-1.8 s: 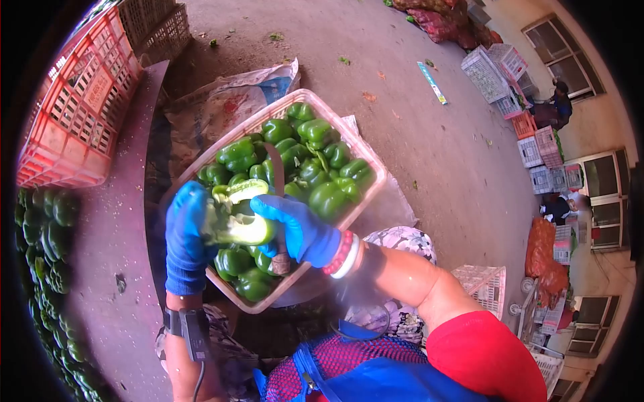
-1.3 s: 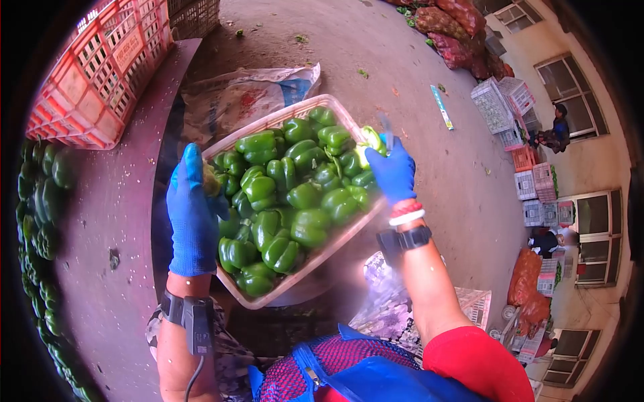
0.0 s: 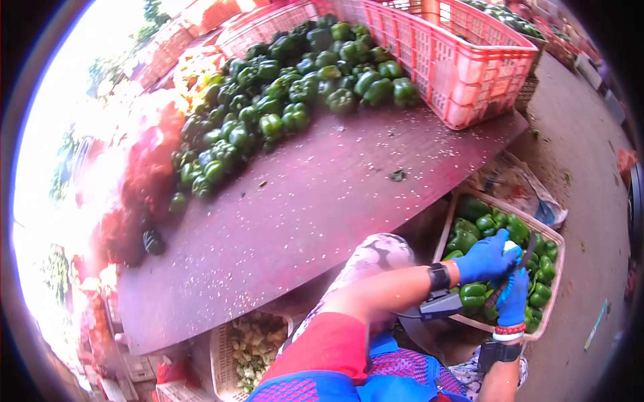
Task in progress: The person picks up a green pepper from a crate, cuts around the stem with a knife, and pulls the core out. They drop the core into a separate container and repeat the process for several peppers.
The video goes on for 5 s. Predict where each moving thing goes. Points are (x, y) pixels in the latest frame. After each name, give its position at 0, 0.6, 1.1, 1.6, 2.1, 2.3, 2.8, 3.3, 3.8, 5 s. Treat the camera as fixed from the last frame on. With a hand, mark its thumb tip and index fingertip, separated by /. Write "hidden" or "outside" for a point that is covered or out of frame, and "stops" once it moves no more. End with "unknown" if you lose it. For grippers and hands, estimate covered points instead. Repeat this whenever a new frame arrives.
curved knife with wooden handle: (526, 257) (540, 254) (522, 273) (546, 306) hidden hidden hidden (512, 282) (537, 230) (520, 254)
pale pepper core: (511, 248) (411, 178) hidden hidden hidden hidden hidden hidden hidden hidden
green bell pepper: hidden hidden (230, 140) (230, 140) (230, 140) (244, 128) (262, 153) (272, 162) (507, 229) (520, 225)
green bell pepper: hidden hidden (197, 189) (213, 170) (313, 173) (323, 168) stops
green bell pepper: hidden hidden (210, 173) (210, 173) (297, 141) (306, 138) stops
left hand: (516, 252)/(505, 241) (425, 185)/(408, 170) (209, 246)/(203, 249) (213, 172)/(200, 172) (303, 151)/(289, 150) (260, 120)/(238, 123) (272, 162)/(252, 145) (283, 175)/(281, 149) (507, 258)/(497, 215) (516, 243)/(505, 211)
right hand: (512, 259)/(503, 254) (525, 262)/(526, 264) (524, 252)/(519, 252) (560, 274)/(554, 277) (550, 268)/(543, 267) (551, 271)/(543, 272) (550, 263)/(544, 259) (528, 250)/(515, 244) (530, 254)/(523, 236) (512, 265)/(543, 245)

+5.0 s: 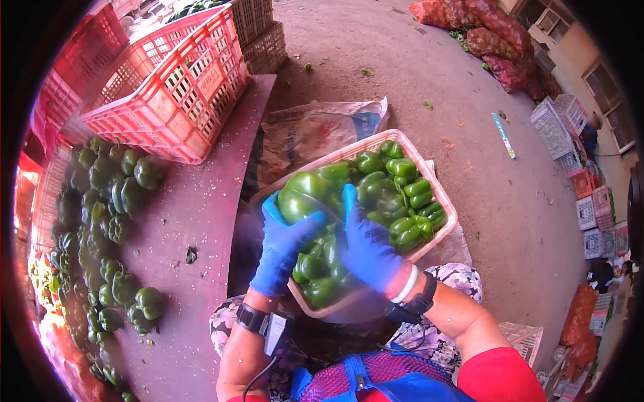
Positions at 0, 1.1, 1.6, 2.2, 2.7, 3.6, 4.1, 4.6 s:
curved knife with wooden handle: (337, 216) hidden hidden hidden (362, 210) (429, 212) (465, 230) (451, 236)
green bell pepper: (305, 198) (329, 209) (317, 199) (322, 204) (324, 213) (442, 173) (472, 197) (453, 200)
pale pepper core: hidden hidden hidden hidden hidden (429, 164) (459, 187) (440, 192)
left hand: (319, 217)/(287, 194) (349, 241)/(326, 187) (320, 214)/(294, 182) (317, 215)/(314, 196) (324, 228)/(312, 200) (296, 212)/(315, 188) (325, 214)/(288, 209) (339, 231)/(301, 219)
right hand: (341, 231)/(354, 183) (342, 242)/(342, 225) (350, 234)/(352, 189) (348, 227)/(353, 185) (357, 238)/(345, 179) (474, 165)/(427, 153) (504, 188)/(470, 173) (478, 189)/(451, 185)

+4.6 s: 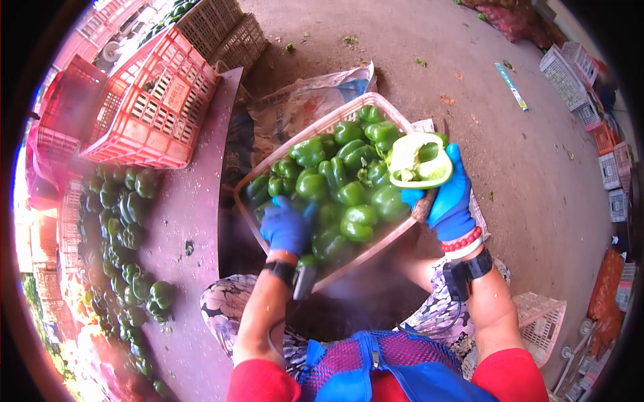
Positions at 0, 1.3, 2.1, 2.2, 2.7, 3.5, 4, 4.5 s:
curved knife with wooden handle: (426, 203) (314, 200) (351, 114) (344, 115) (335, 119) (392, 147) (299, 189) (251, 215)
green bell pepper: (420, 161) (295, 229) (342, 125) (342, 127) (338, 132) hidden hidden hidden
pale pepper core: (404, 154) hidden (258, 212) (254, 211) (258, 204) outside hidden hidden
green bell pepper: (162, 294) (162, 294) (162, 294) (162, 294) (162, 294) (162, 294) (150, 280) (177, 240)
left hand: (314, 208)/(277, 201) (307, 231)/(303, 217) (272, 203)/(261, 193) (265, 200)/(264, 194) (250, 189)/(274, 194) (212, 376)/(202, 369) (155, 280)/(139, 275) (183, 250)/(187, 239)
right hand: (452, 144)/(418, 143) (291, 241)/(290, 189) (339, 126)/(349, 114) (342, 130)/(351, 116) (341, 130)/(341, 119) (374, 128)/(377, 133) (294, 184)/(289, 190) (249, 241)/(247, 228)

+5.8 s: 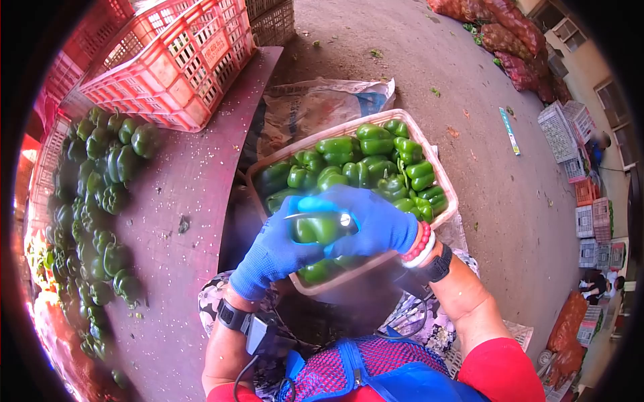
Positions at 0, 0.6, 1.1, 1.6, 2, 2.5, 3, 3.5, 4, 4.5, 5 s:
curved knife with wooden handle: (332, 217) (357, 208) (369, 194) (387, 139) (393, 119) (360, 156) (311, 195) (432, 129) (395, 155) (366, 159) (367, 153)
green bell pepper: (318, 227) (325, 238) (307, 259) (281, 215) (284, 205) (311, 194) (316, 199) (408, 130) (377, 186) (401, 183) (401, 183)
green pepper half: hidden hidden (355, 226) (405, 127) (392, 126) hidden hidden hidden hidden hidden hidden
pale pepper core: hidden hidden (319, 269) (296, 206) (297, 190) (302, 183) (331, 181) (357, 180) (381, 180) (347, 176) (308, 173)
left hand: (327, 247)/(322, 208) (318, 252)/(338, 208) (297, 272)/(334, 234) (280, 218)/(300, 188) (288, 195)/(296, 177) (303, 197)/(309, 178) (317, 205)/(318, 197) (356, 207)/(347, 173) (380, 189)/(379, 180) (336, 172)/(344, 187) (288, 164)/(316, 167)
right hand: (333, 253)/(306, 205) (341, 257)/(317, 191) (359, 242)/(338, 209) (397, 128)/(402, 114) (388, 126)/(394, 116) (353, 174)/(348, 174) (317, 207)/(328, 191) (415, 126)/(409, 138) (395, 164)/(385, 186) (347, 171)/(346, 178) (347, 169)/(341, 174)

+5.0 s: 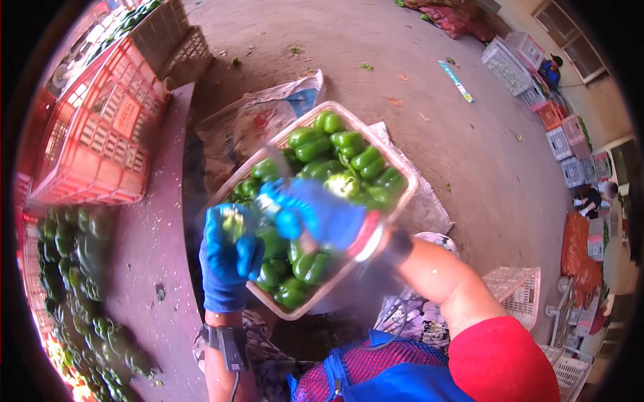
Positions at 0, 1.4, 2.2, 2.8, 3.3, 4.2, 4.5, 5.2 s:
curved knife with wooden handle: (285, 176) (272, 206) (342, 171) (334, 173) (348, 170) (262, 211) (238, 282) (285, 236)
green bell pepper: (139, 361) (139, 361) (139, 361) (139, 361) (139, 361) (126, 349) (194, 279) (207, 263)
left hand: (211, 219)/(238, 212) (249, 214)/(270, 223) (241, 208)/(260, 223) (241, 211)/(257, 223) (165, 336)/(177, 332) (122, 352)/(119, 345) (196, 303)/(187, 269) (205, 275)/(209, 252)
right hand: (269, 202)/(266, 208) (266, 231)/(273, 221) (335, 188)/(333, 166) (336, 194)/(343, 180) (352, 189)/(347, 177) (255, 234)/(250, 232) (235, 286)/(201, 247) (278, 256)/(260, 212)

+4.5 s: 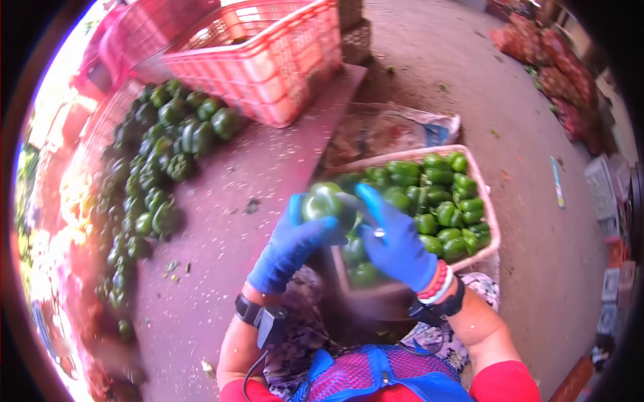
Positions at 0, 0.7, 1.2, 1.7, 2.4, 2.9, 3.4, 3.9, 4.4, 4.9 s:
curved knife with wooden handle: (374, 226) (413, 219) (414, 227) (458, 223) (488, 219) (463, 221) (415, 223) (429, 224) (413, 228) (421, 205)
green bell pepper: (327, 206) (344, 202) (384, 241) (370, 238) (366, 210) (392, 208) (390, 232) (394, 240) (383, 233) (387, 224)
green pepper half: hidden hidden hidden (422, 233) (480, 228) hidden hidden hidden hidden hidden
left hand: (331, 221)/(328, 195) (351, 206)/(354, 195) (388, 246)/(390, 226) (369, 225)/(387, 215) (360, 195)/(372, 191) (384, 208)/(387, 181) (395, 246)/(392, 216) (401, 236)/(404, 228) (387, 231)/(382, 229) (384, 207)/(378, 211)
right hand: (366, 229)/(366, 184) (399, 231)/(405, 191) (392, 261)/(381, 214) (438, 234)/(407, 212) (476, 231)/(486, 217) (410, 226)/(407, 199) (398, 238)/(392, 206) (415, 235)/(403, 213) (395, 235)/(393, 200) (404, 212)/(393, 219)

